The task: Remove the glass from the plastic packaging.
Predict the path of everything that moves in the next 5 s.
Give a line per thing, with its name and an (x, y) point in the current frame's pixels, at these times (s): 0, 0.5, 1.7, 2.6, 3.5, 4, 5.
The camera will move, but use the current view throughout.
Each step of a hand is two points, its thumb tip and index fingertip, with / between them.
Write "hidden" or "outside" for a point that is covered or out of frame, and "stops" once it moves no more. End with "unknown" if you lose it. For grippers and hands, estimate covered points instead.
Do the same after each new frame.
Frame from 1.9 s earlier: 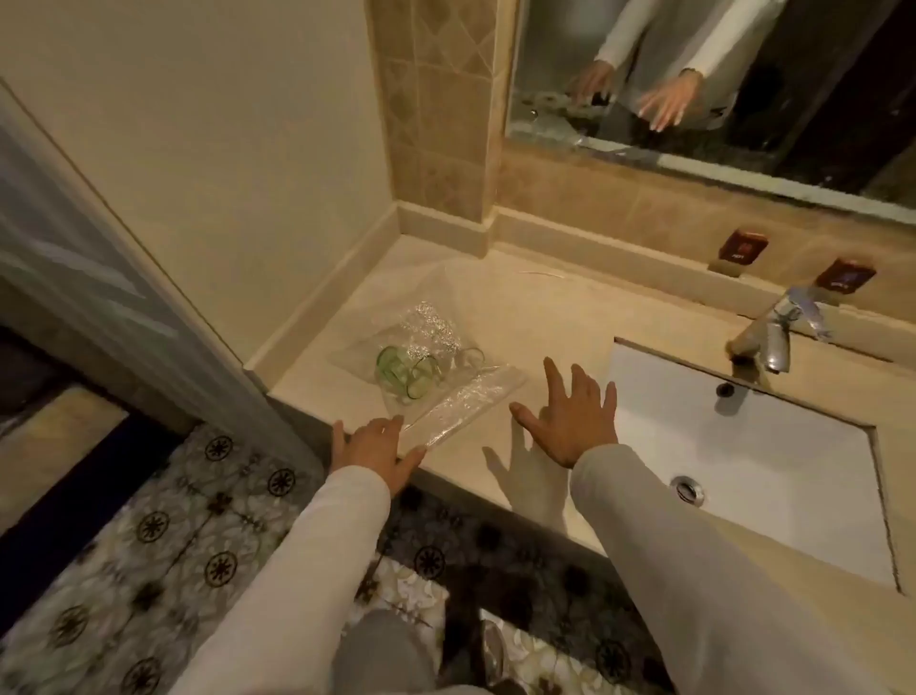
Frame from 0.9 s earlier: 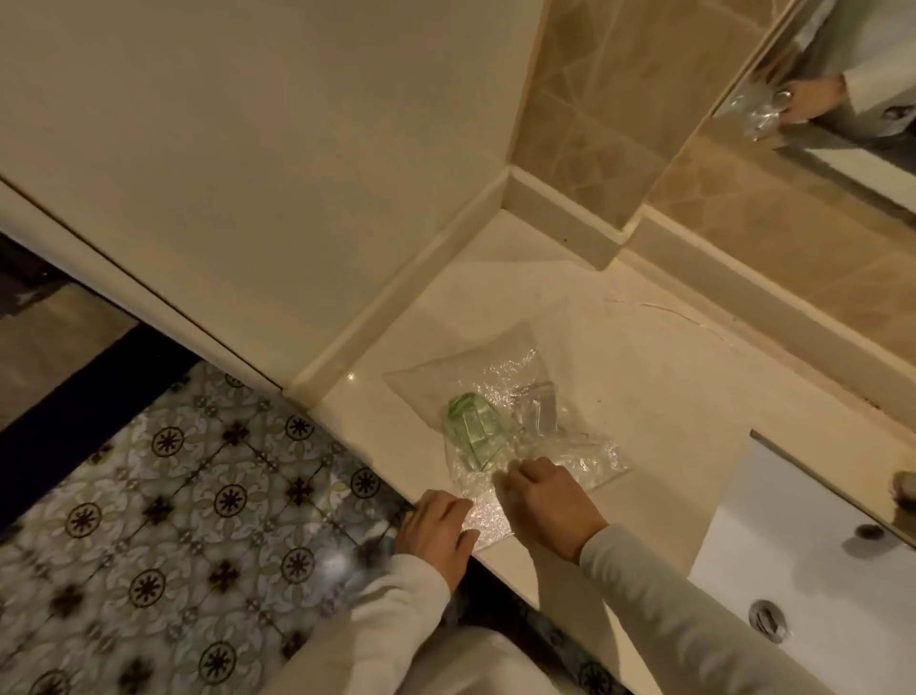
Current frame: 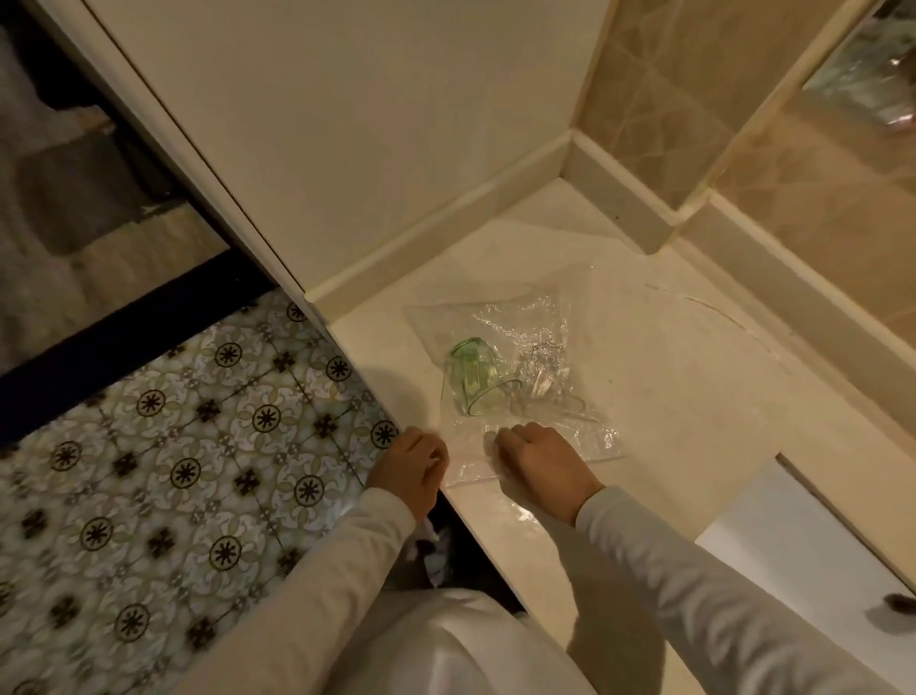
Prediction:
clear plastic bag: (512, 375) (515, 377) (510, 382) (535, 398) (543, 380) (545, 374) (515, 377)
left hand: (439, 460)/(441, 460) (448, 472)/(456, 452) (491, 480)/(497, 451) (523, 542)/(519, 542) (556, 467)/(567, 451) (580, 468)/(618, 453) (607, 466)/(647, 440)
right hand: (511, 456)/(511, 452) (492, 457)/(485, 450) (573, 476)/(562, 473) (647, 483)/(657, 477) (598, 479)/(604, 466) (628, 487)/(620, 480) (602, 433)/(595, 433)

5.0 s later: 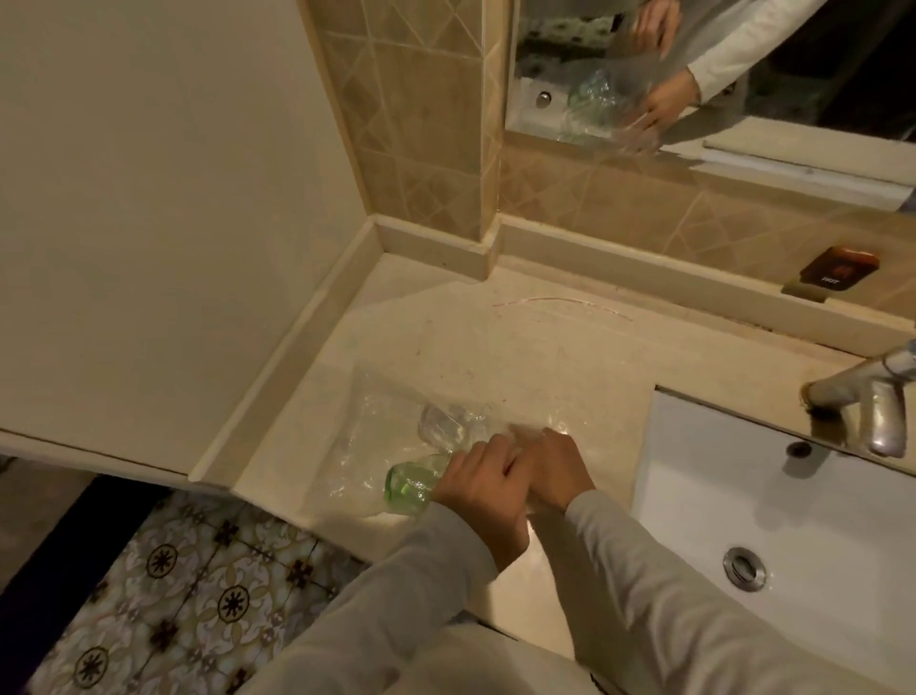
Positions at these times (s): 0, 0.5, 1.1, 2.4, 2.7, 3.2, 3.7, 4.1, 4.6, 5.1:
clear plastic bag: (408, 451) (431, 452) (436, 449) (460, 454) (457, 447) (442, 441) (442, 440) (438, 436) (430, 422) (430, 422)
clear drinking glass: (447, 428) (447, 428) (452, 423) (482, 439) (498, 446) (514, 455) (537, 464) (548, 470) (581, 438) (626, 382)
left hand: (506, 490)/(529, 448) (404, 511)/(420, 459) (410, 440)/(417, 413) (457, 415)/(453, 415) (475, 413)/(468, 442) (489, 425)/(486, 428) (505, 459)/(504, 448) (523, 443)/(514, 435) (573, 432)/(571, 407) (616, 358)/(612, 348)
right hand: (511, 451)/(510, 453) (485, 451)/(506, 429) (478, 448)/(475, 451) (662, 448)/(625, 451) (650, 452)/(615, 456) (652, 459)/(618, 462) (590, 497)/(604, 461) (570, 479)/(578, 459) (600, 454)/(599, 448) (624, 389)/(630, 385)

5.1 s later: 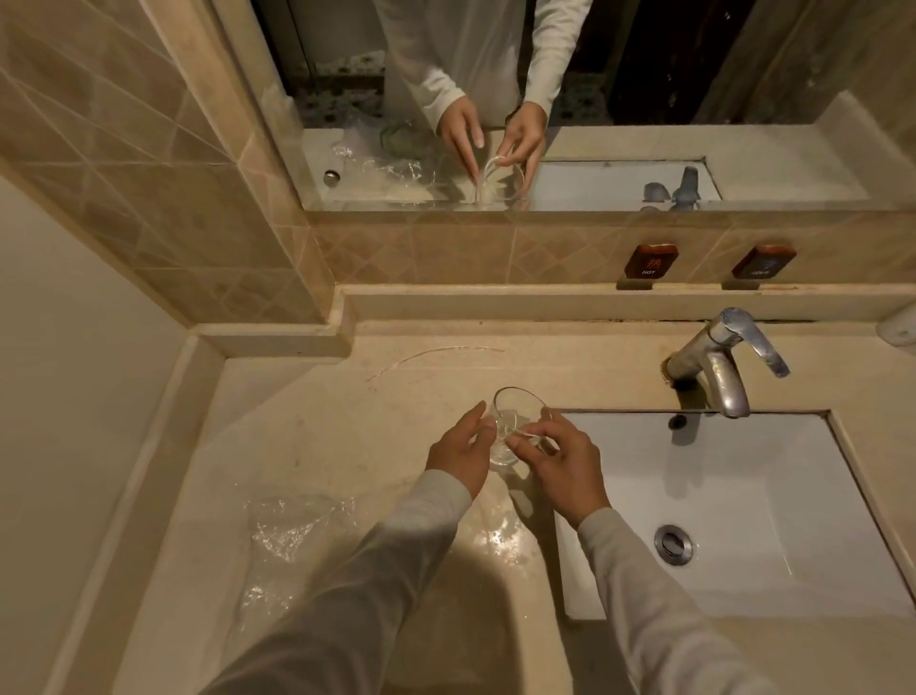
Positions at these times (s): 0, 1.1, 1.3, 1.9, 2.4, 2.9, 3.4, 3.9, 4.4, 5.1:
clear plastic bag: (329, 552) (329, 552) (329, 552) (329, 552) (349, 586) (345, 596) (362, 590) (367, 589) (375, 569) (390, 552)
green drinking glass: hidden hidden hidden (338, 641) (340, 632) (366, 629) (404, 615) (416, 594) (433, 593) (451, 571)
clear drinking glass: (512, 426) (515, 372) stops
left hand: (490, 417)/(486, 402) (487, 395)/(495, 383) (430, 432)/(439, 423) (340, 611)/(330, 597) (317, 619)/(307, 618) (336, 638)/(320, 630) (397, 643)/(361, 627) (420, 650)/(389, 617) (416, 593)/(390, 564) (456, 606)/(405, 564)
right hand: (509, 443)/(514, 436) (507, 396)/(512, 379) (520, 407)/(522, 392) (482, 527)/(481, 506) (485, 567)/(481, 544) (510, 584)/(502, 572) (523, 576)/(509, 565) (533, 577)/(521, 561) (546, 558)/(532, 549) (569, 538)/(553, 533)

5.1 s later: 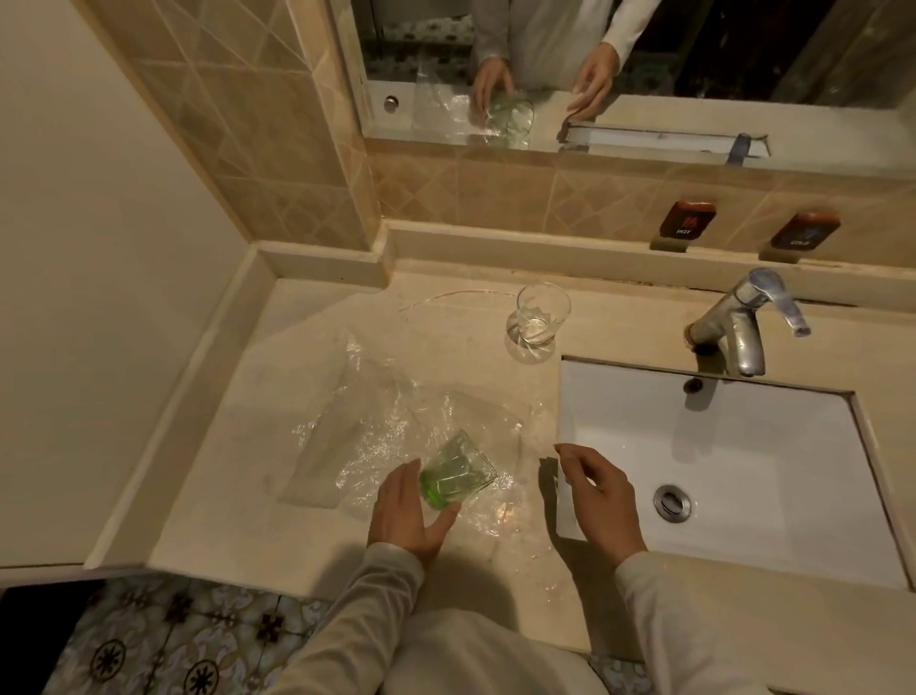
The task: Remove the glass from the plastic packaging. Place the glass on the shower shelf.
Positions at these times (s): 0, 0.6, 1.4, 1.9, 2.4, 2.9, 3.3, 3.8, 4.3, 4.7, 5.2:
clear plastic bag: (405, 444) (405, 446) (413, 449) (334, 476) (376, 454) (376, 454) (376, 454) (376, 454) (376, 454) (325, 454) (274, 391)
green drinking glass: (457, 471) (466, 465) (498, 496) (500, 462) (462, 427) (440, 346) (469, 304) (481, 299) (486, 305) stops
left hand: (458, 503)/(417, 466) (469, 501)/(422, 471) (500, 540)/(463, 450) (449, 493)/(398, 442) (439, 438)/(430, 381) (409, 338)/(422, 314) (437, 314)/(453, 280) (455, 317)/(468, 281) (445, 337)/(442, 312) (327, 411)/(312, 411) (226, 330)/(231, 347)
right hand: (568, 456)/(554, 450) (558, 444)/(548, 437) (522, 491)/(520, 486) (523, 466)/(515, 467) (458, 435)/(455, 430) (412, 369)/(450, 324) (447, 330)/(494, 272) (464, 317)/(503, 263) (469, 320)/(509, 268) (439, 415)/(486, 400) (353, 464)/(340, 464)

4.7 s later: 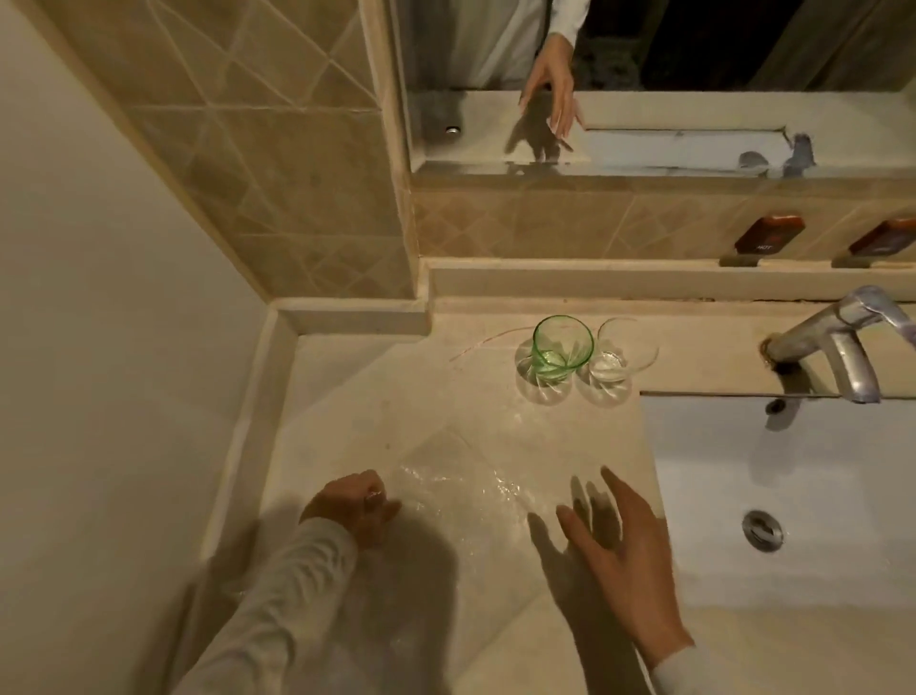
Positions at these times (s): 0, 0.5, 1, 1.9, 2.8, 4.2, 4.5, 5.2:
clear plastic bag: (408, 552) (350, 496) (344, 487) (389, 441) (389, 441) hidden hidden hidden
green drinking glass: (560, 350) (560, 350) (560, 350) (560, 350) (573, 327) hidden hidden hidden
clear drinking glass: (620, 351) (620, 351) (620, 351) (620, 351) (645, 336) hidden hidden hidden
left hand: (399, 498)/(381, 500) (267, 420)/(275, 439) (390, 545)/(344, 473) (569, 398)/(515, 324) (618, 356)/(570, 311) unknown
right hand: (562, 505)/(596, 470) (464, 575)/(450, 580) (434, 553)/(454, 542) (596, 359)/(652, 296) (617, 355)/(659, 313) unknown

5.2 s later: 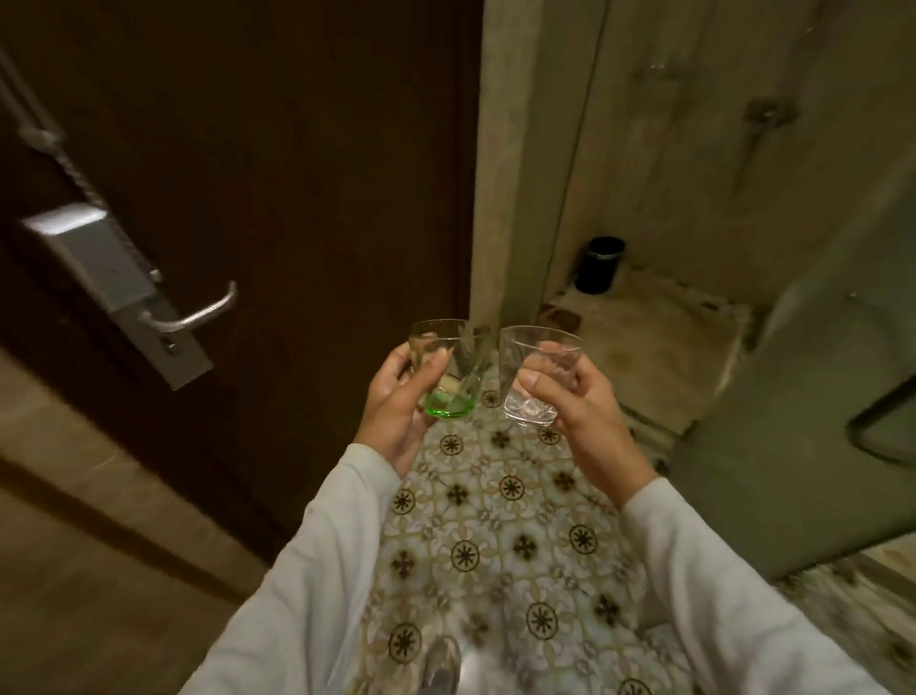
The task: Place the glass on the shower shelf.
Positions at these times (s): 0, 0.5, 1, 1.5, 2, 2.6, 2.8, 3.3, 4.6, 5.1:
green drinking glass: (448, 368) (537, 267) (618, 210) (656, 178) (677, 132) (712, 120) (739, 107) (782, 79) (746, 31) (714, 24)
clear drinking glass: (538, 374) (601, 278) (670, 225) (703, 190) (715, 144) (752, 123) (782, 111) (828, 77) (772, 41) (739, 32)
left hand: (450, 355)/(445, 341) (536, 250)/(535, 253) (625, 193)/(620, 199) (664, 158)/(655, 169) (682, 116)/(679, 124) (720, 100)/(712, 117) (748, 89)/(739, 104) (794, 58)/(773, 79) (749, 23)/(744, 25) (720, 19)/(709, 23)
right hand: (521, 377)/(535, 348) (584, 268)/(603, 261) (660, 212)/(674, 213) (698, 175)/(708, 179) (707, 134)/(717, 136) (746, 114)/(752, 113) (777, 102)/(784, 100) (828, 66)/(830, 70) (768, 37)/(770, 40) (732, 32)/(736, 23)

